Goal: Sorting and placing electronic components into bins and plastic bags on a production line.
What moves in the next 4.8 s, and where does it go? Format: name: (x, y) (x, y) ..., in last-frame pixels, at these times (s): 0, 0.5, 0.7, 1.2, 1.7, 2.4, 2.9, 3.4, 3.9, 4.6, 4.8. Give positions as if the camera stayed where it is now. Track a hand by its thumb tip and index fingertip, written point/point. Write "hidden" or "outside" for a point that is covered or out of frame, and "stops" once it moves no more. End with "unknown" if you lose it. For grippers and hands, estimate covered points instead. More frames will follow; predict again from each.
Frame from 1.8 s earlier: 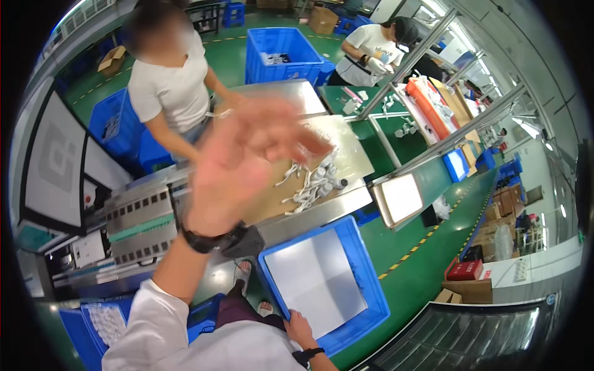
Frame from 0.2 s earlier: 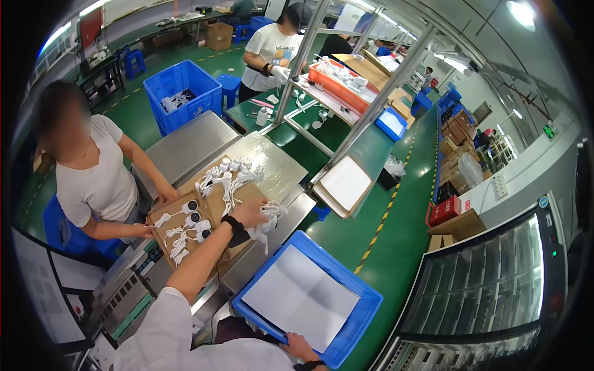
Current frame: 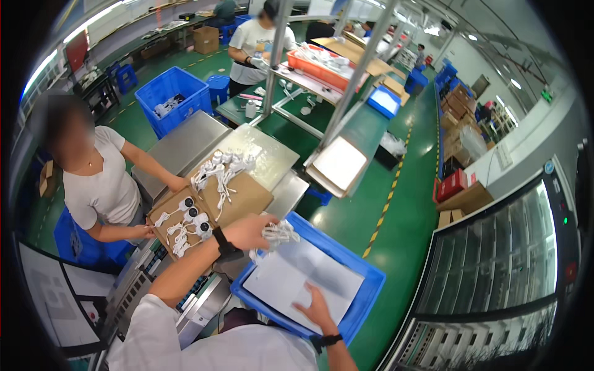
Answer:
bunch of small white cameras with cables: (277, 234) (300, 306) (298, 305) (299, 303) (300, 305) (302, 296) (302, 295) (298, 300) (309, 311) (311, 307) (308, 304)
left hand: (267, 243)/(277, 222) (296, 295)/(306, 286) (299, 291)/(305, 281) (296, 295)/(293, 286) (290, 293)/(287, 284) (293, 297)/(294, 294) (296, 295)/(290, 293) (289, 300)/(286, 299) (294, 307)/(293, 305) (278, 290)/(279, 285) (277, 300)/(275, 292)
right hand: (294, 306)/(308, 285) (300, 306)/(299, 299) (299, 300)/(300, 298) (303, 315)/(310, 313) (313, 313)/(313, 314) (299, 322)/(302, 309) (300, 320)/(303, 310) (311, 302)/(314, 293) (345, 304)/(339, 298) (296, 315)/(299, 304) (299, 318)/(301, 312)

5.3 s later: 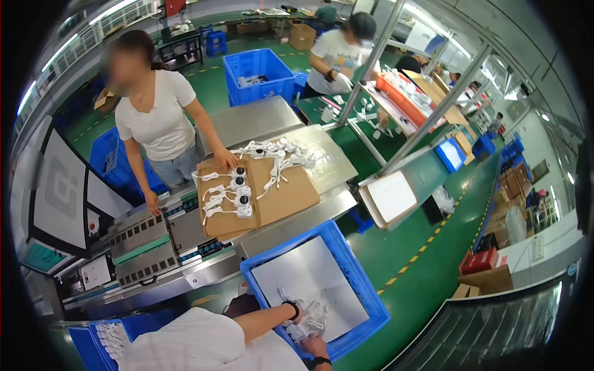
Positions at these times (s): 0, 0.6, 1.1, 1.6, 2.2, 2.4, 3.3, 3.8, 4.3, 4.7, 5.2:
pair of small white cameras with cables: (244, 205) (244, 205) (251, 212) (310, 258) (287, 310) (292, 305) (281, 304) stops
pair of small white cameras with cables: (241, 186) (241, 186) (241, 186) (241, 186) (241, 186) (241, 186) (249, 195) (292, 286) (268, 287) (262, 285) (267, 293)
left hand: (296, 321)/(299, 316) (248, 219)/(246, 197) (252, 228)/(249, 207) (296, 266)/(319, 249) (282, 310)/(287, 311) (288, 304)/(295, 304) (251, 204)/(245, 184) (287, 283)/(300, 286) (269, 291)/(271, 288) (262, 280)/(263, 274) (272, 291)/(277, 286)
right hand: (301, 341)/(312, 336) (303, 347)/(311, 341) (302, 340)/(301, 342) (300, 338)/(297, 343) (297, 335)/(295, 338) (298, 337)/(296, 341) (302, 341)/(298, 345) (299, 338)/(296, 342) stops

